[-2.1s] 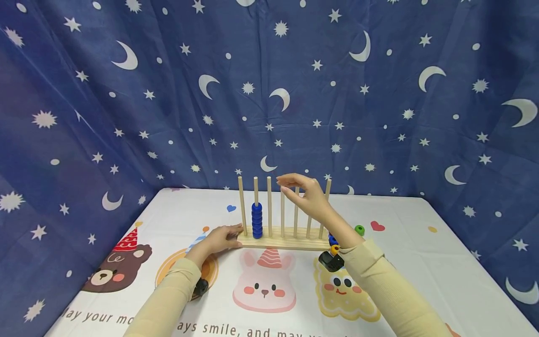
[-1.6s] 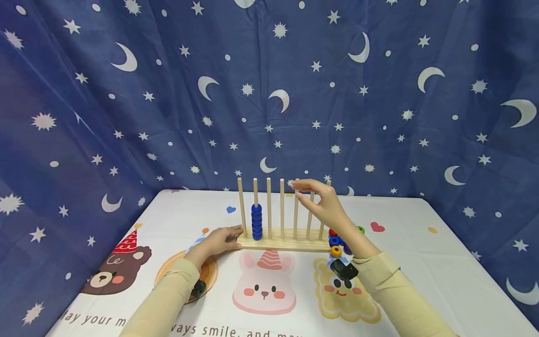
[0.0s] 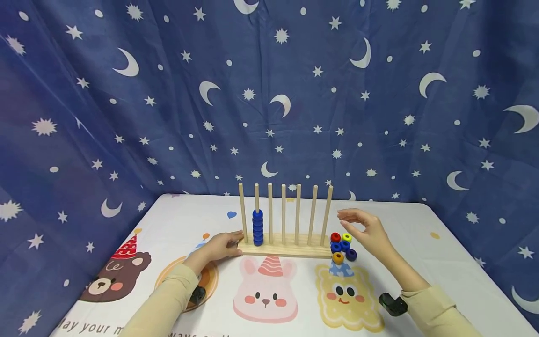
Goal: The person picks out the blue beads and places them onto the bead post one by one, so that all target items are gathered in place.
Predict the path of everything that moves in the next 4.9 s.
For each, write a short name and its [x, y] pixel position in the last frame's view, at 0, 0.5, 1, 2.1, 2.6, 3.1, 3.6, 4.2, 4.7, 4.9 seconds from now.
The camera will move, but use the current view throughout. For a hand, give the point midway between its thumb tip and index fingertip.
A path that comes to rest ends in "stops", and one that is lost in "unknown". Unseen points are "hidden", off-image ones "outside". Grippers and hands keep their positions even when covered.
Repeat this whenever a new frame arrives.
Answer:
blue bead: [344, 246] [344, 246] [344, 246] [344, 246] [345, 244] [345, 245] [345, 243] [346, 240] [351, 237] [353, 236]
right hand: [339, 218] [343, 231] [346, 236] [344, 245] [342, 244] [343, 245] [343, 244] [345, 243] [348, 240] [349, 239]

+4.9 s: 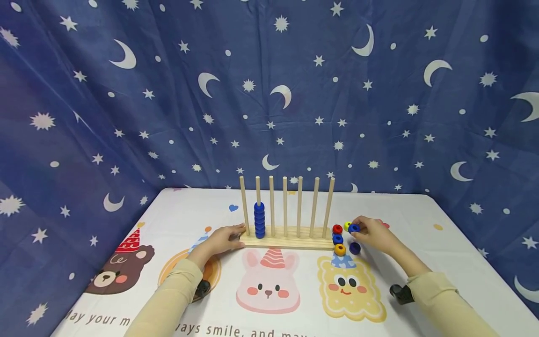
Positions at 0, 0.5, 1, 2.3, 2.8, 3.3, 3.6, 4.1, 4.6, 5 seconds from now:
blue bead: [355, 228] [352, 230] [345, 233] [317, 237] [311, 233] [301, 230] [291, 227] [282, 216] [276, 201] [267, 188]
right hand: [351, 231] [349, 232] [342, 235] [314, 236] [307, 234] [296, 231] [287, 228] [279, 217] [273, 203] [264, 189]

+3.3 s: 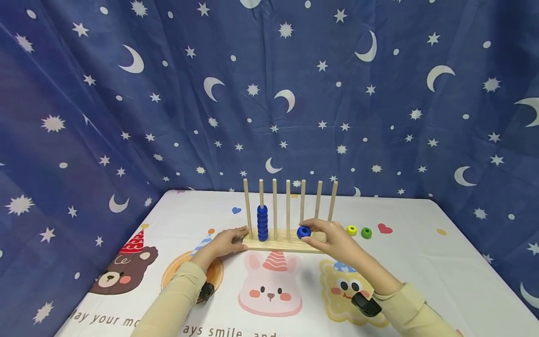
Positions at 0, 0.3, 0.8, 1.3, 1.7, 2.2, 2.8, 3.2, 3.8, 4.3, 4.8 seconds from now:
blue bead: [304, 232] [294, 229] [285, 218] [279, 204] [271, 191] [265, 178] [262, 176] [260, 178] [262, 203] stops
right hand: [299, 233] [290, 230] [282, 219] [276, 205] [267, 191] [262, 178] [258, 176] stops

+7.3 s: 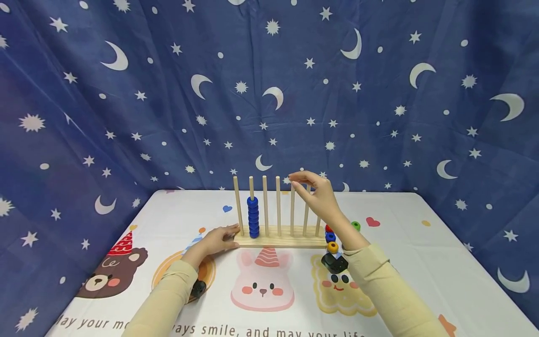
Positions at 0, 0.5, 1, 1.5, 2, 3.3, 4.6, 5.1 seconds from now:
right hand: [290, 180] [308, 183] [326, 190] [329, 201] [329, 211] [330, 233] [328, 239] [328, 240]

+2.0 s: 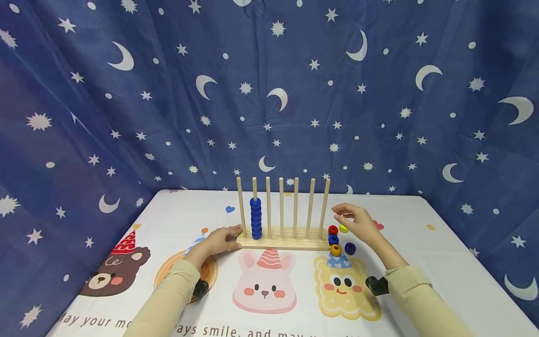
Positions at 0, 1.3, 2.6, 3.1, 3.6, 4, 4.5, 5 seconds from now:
right hand: [333, 213] [333, 235] [332, 242] stops

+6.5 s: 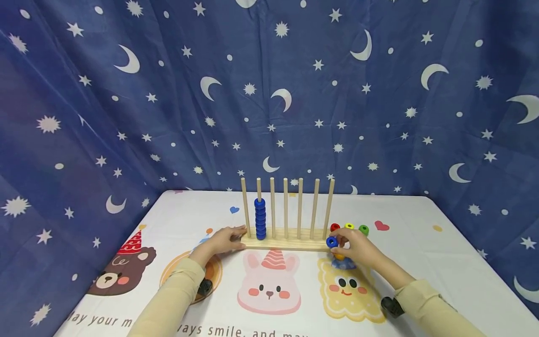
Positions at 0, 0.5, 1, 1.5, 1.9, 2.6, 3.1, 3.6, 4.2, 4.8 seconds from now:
blue bead: [332, 242] [323, 247] [314, 247] [309, 245] [303, 245] [290, 235] [286, 231] [281, 218] [284, 200] [280, 183]
right hand: [329, 245] [322, 248] [312, 249] [305, 246] [299, 245] [287, 234] [283, 230] [280, 220] [282, 201] [277, 184]

